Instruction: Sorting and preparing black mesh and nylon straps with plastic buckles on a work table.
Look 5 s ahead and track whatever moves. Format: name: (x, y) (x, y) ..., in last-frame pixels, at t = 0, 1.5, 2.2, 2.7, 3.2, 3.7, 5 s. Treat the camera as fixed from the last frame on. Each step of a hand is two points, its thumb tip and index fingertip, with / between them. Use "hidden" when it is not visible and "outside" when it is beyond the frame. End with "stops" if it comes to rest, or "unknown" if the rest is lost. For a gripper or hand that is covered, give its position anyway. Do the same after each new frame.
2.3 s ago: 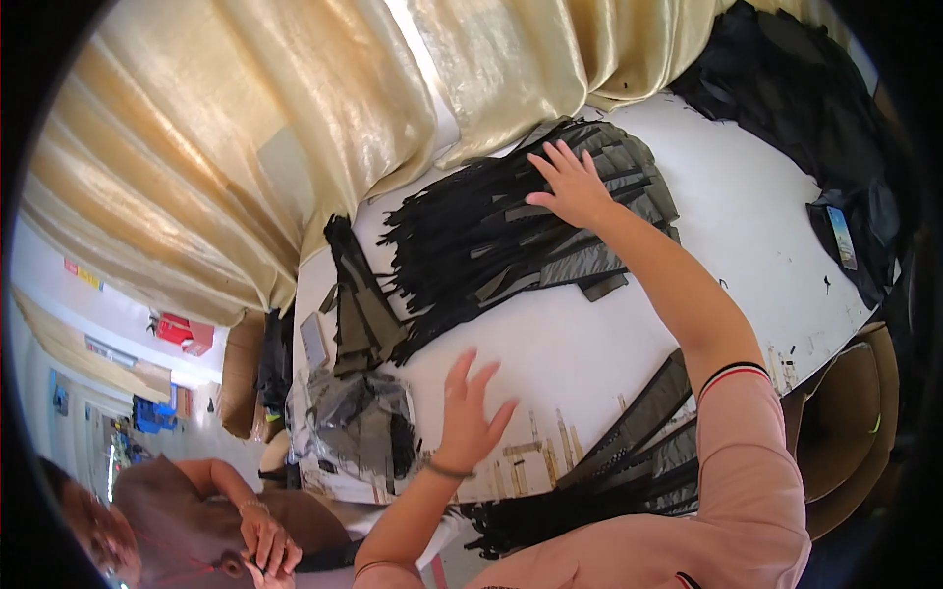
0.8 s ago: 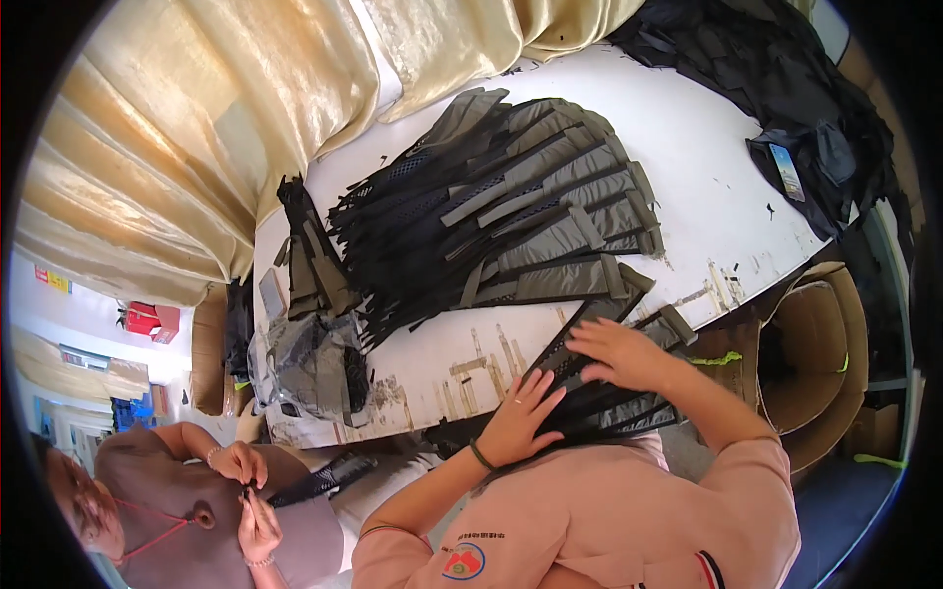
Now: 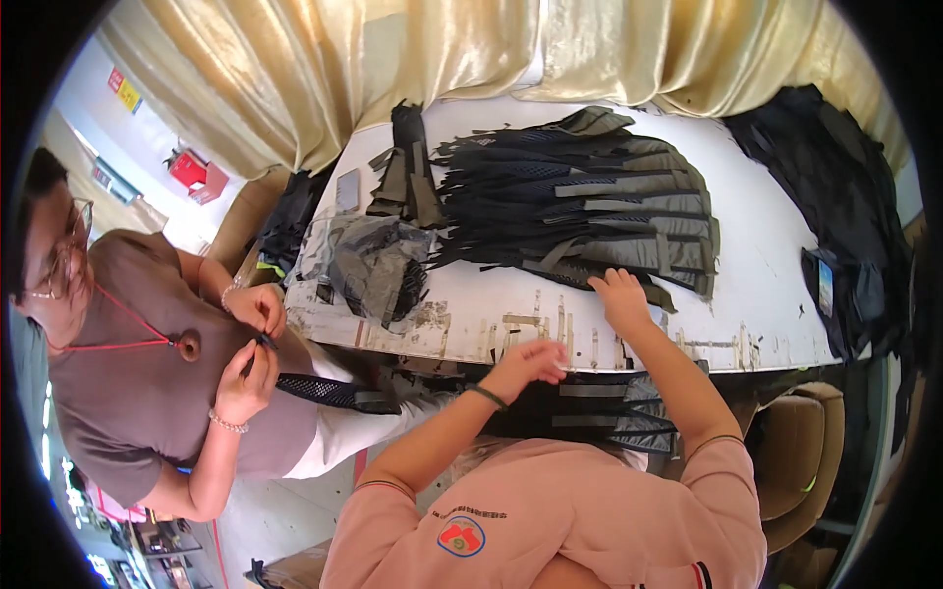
black mesh and olive nylon strap: (592, 278) (627, 329) (634, 330) (641, 335) (644, 335) (644, 335) (630, 321)
black plastic buckle: hidden (409, 298) (483, 317) (508, 319) (510, 324) (521, 322) (538, 324)
left hand: (555, 357)/(566, 355) (420, 307)/(408, 302) (472, 307)/(476, 309) (498, 317)/(500, 309) (508, 327)/(507, 317) (517, 336)/(517, 324) (535, 342)/(532, 328)
right hand: (608, 299)/(595, 282) (513, 328)/(511, 327) (519, 321)/(514, 324) (525, 337)/(523, 343) (524, 337)/(523, 345) (531, 325)/(527, 332) (537, 337)/(550, 324)

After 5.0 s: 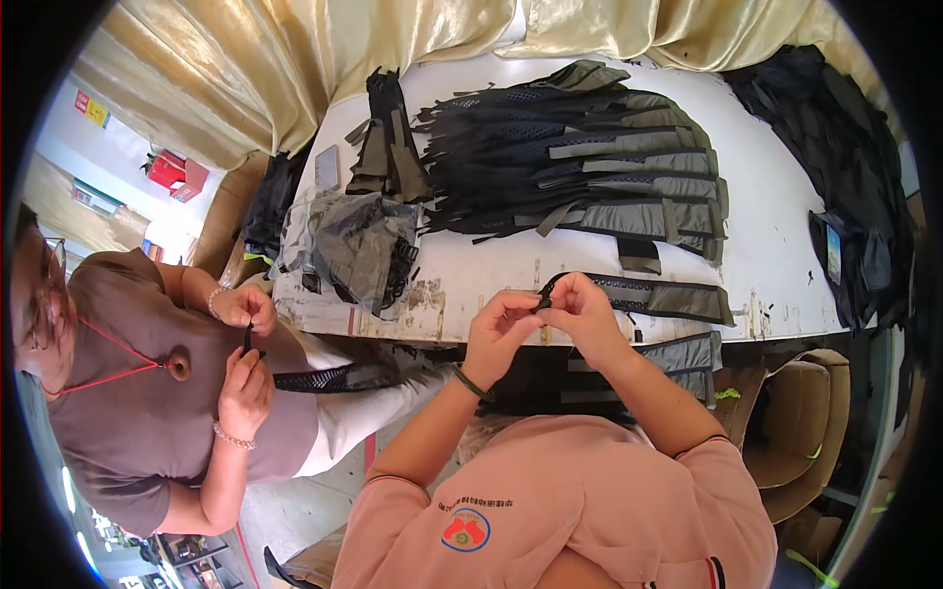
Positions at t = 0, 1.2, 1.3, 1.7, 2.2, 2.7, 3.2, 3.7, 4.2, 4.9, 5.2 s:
black mesh and olive nylon strap: hidden (578, 257) (576, 290) (599, 291) (634, 307) (639, 308) (636, 307) (640, 307) (656, 308) stops
black plastic buckle: hidden hidden hidden hidden hidden (399, 266) (437, 271) (485, 299) (517, 297) (530, 301) (533, 296)
left hand: (539, 322)/(535, 307) (522, 299)/(540, 297) (514, 271)/(538, 270) (493, 285)/(491, 283) (499, 305)/(499, 302) (404, 273)/(389, 265) (439, 280)/(426, 280) (472, 297)/(475, 297) (504, 290)/(510, 293) (518, 291)/(527, 296) (518, 285)/(524, 291)
right hand: (541, 315)/(554, 301) (609, 257)/(611, 248) (613, 285)/(616, 276) (680, 291)/(683, 276) (512, 309)/(510, 302) (518, 317)/(514, 311) (515, 329)/(513, 316) (526, 303)/(516, 298) (539, 304)/(532, 305) (548, 313)/(540, 309) (548, 308)/(541, 296)

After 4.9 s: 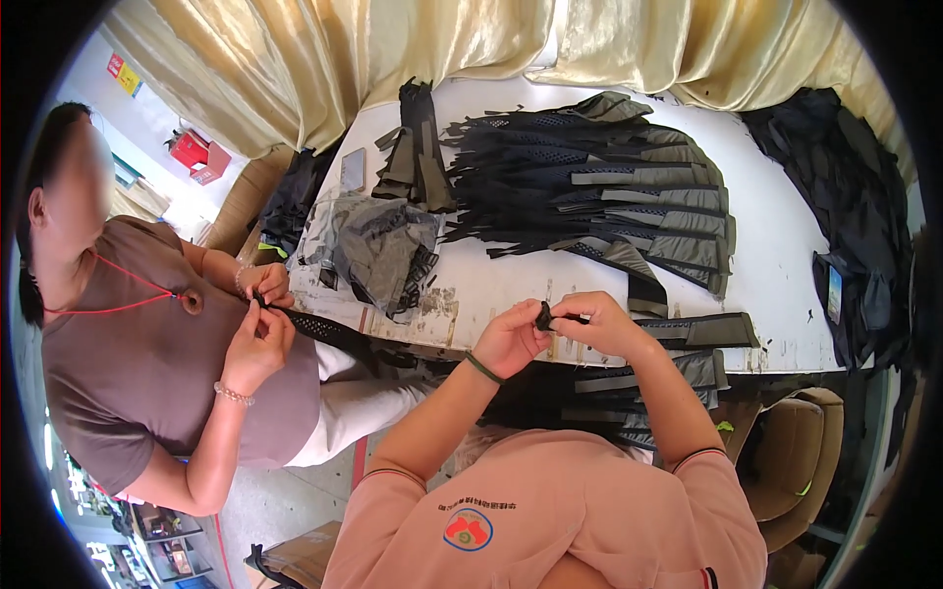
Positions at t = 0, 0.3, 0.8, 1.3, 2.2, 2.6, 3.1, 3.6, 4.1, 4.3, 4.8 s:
black mesh and olive nylon strap: (663, 333) (665, 333) (658, 322) (663, 320) (590, 393) hidden hidden hidden hidden hidden hidden
black mesh and olive nylon strap: (604, 252) (604, 252) (604, 252) (604, 252) (604, 252) (606, 252) (564, 290) (604, 313) (628, 330) (628, 331) (640, 331)
black plastic buckle: (542, 315) (546, 311) (562, 308) (579, 307) hidden hidden hidden hidden hidden hidden hidden
left hand: (532, 305)/(540, 311) (533, 300)/(538, 305) (559, 297)/(551, 301) (572, 322)/(566, 310) (490, 383)/(486, 381) (505, 368)/(503, 368) (537, 257)/(545, 261) (520, 297)/(516, 290) (510, 315)/(503, 312) (515, 309)/(508, 309) (439, 268)/(427, 258)
right hand: (559, 328)/(552, 323) (560, 323)/(554, 311) (569, 325)/(573, 314) (574, 326)/(591, 308) (630, 399)/(640, 395) (651, 288)/(657, 260) (677, 358)/(663, 345) (649, 330)/(644, 305) (550, 332)/(546, 322) (526, 321)/(523, 315) (530, 325)/(527, 320)

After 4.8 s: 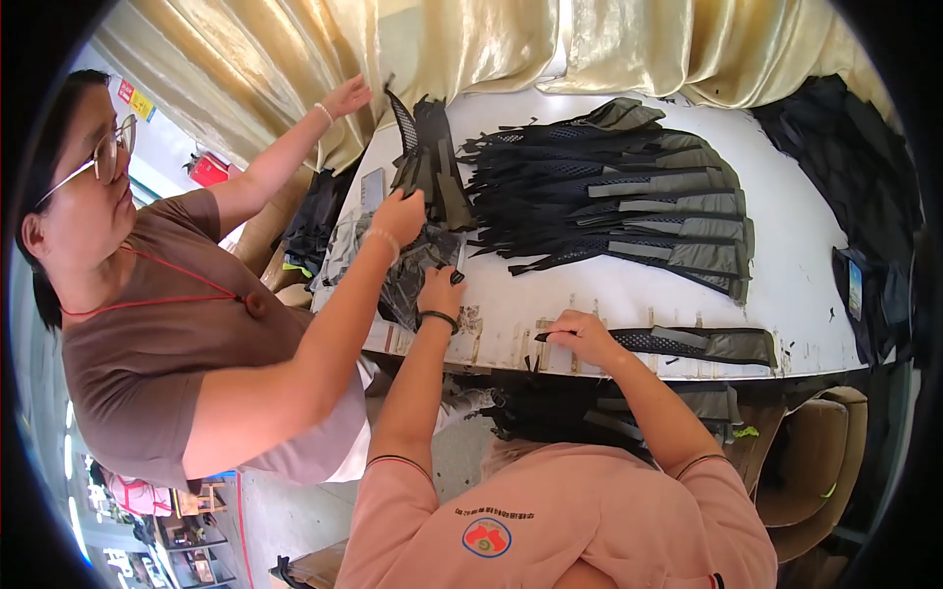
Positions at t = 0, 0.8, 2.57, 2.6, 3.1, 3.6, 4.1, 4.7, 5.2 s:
black mesh and olive nylon strap: (663, 342) (692, 352) (693, 351) (693, 351) (692, 346) (686, 338) (687, 333) (696, 336) (629, 405)
black plastic buckle: (455, 275) (553, 341) (573, 355) (572, 355) (576, 346) (578, 324) (598, 330) (595, 339) hidden
left hand: (463, 285)/(451, 275) (552, 345)/(555, 334) (568, 352)/(576, 341) (568, 352)/(576, 341) (569, 344)/(576, 333) (576, 326)/(575, 325) (590, 340)/(587, 328) (589, 358)/(591, 346) (529, 396)/(522, 391)
right hand: (554, 339)/(551, 334) (583, 347)/(574, 349) (586, 373)/(583, 368) (587, 371)/(584, 366) (587, 352)/(585, 346) (594, 345)/(596, 336) (595, 348)/(612, 333) (608, 337)/(605, 329) (646, 409)/(657, 402)

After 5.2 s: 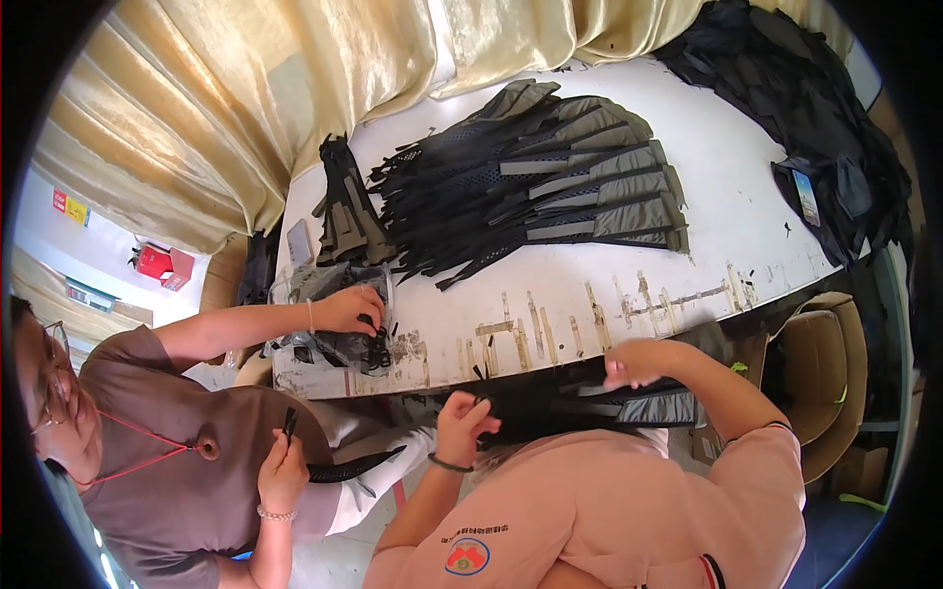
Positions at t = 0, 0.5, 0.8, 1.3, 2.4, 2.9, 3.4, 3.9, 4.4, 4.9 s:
black mesh and olive nylon strap: (567, 231) (566, 233) (577, 255) (587, 302) (604, 326) (615, 324) (633, 331) (632, 330) (622, 326) (617, 315)
black plastic buckle: hidden hidden hidden hidden hidden (392, 312) (491, 335) (494, 333) (499, 337) (514, 341)
left hand: (488, 406)/(480, 402) (515, 373)/(515, 376) (523, 278)/(540, 277) (473, 293)/(477, 288) (437, 324)/(431, 316) (404, 318)/(395, 313) (489, 339)/(484, 329) (491, 345)/(488, 335) (495, 335)/(495, 336) (508, 350)/(503, 342)
right hand: (612, 384)/(623, 374) (598, 233)/(594, 216) (607, 245)/(605, 239) (650, 289)/(647, 282) (490, 338)/(488, 333) (494, 331)/(492, 331) (503, 337)/(501, 348) (504, 337)/(500, 338) (516, 352)/(509, 344) (515, 354)/(526, 335)

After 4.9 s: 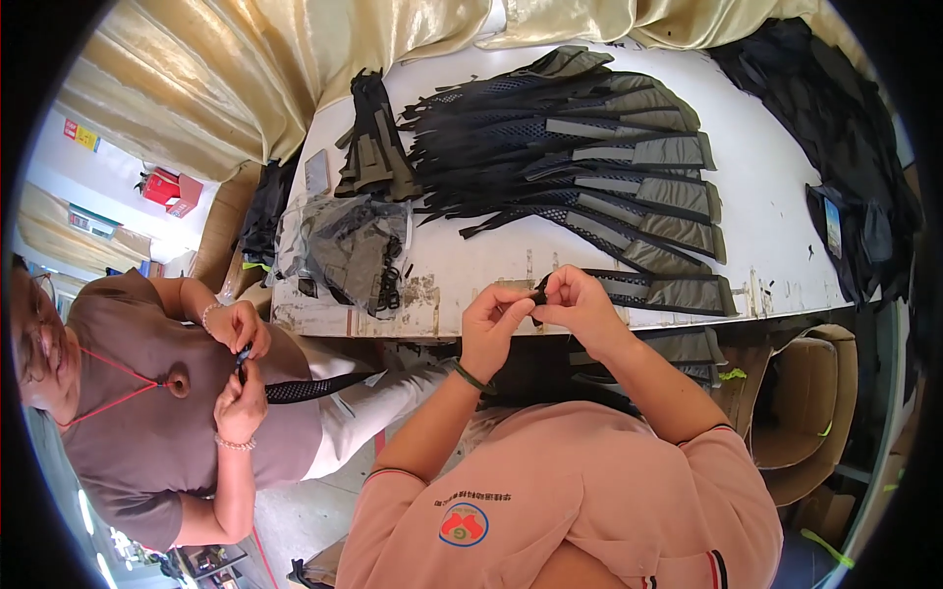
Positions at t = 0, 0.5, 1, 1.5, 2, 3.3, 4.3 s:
black mesh and olive nylon strap: (644, 292) (648, 292) (585, 370) hidden hidden hidden hidden
black mesh and olive nylon strap: (601, 236) (601, 236) (603, 235) (602, 279) (634, 297) (643, 301) (656, 310)
black plastic buckle: (538, 299) (544, 317) hidden hidden hidden hidden hidden
black plastic buckle: hidden hidden hidden hidden hidden (446, 289) (523, 303)
left hand: (530, 307)/(526, 298) (542, 332)/(541, 312) (489, 355)/(473, 328) (503, 251)/(511, 250) (516, 285)/(511, 286) (453, 302)/(451, 291) (512, 294)/(529, 291)
right hand: (536, 313)/(551, 295) (547, 300)/(547, 300) (622, 249)/(633, 228) (654, 289)/(657, 283) (527, 300)/(520, 274) (525, 295)/(519, 294) (537, 315)/(531, 303)

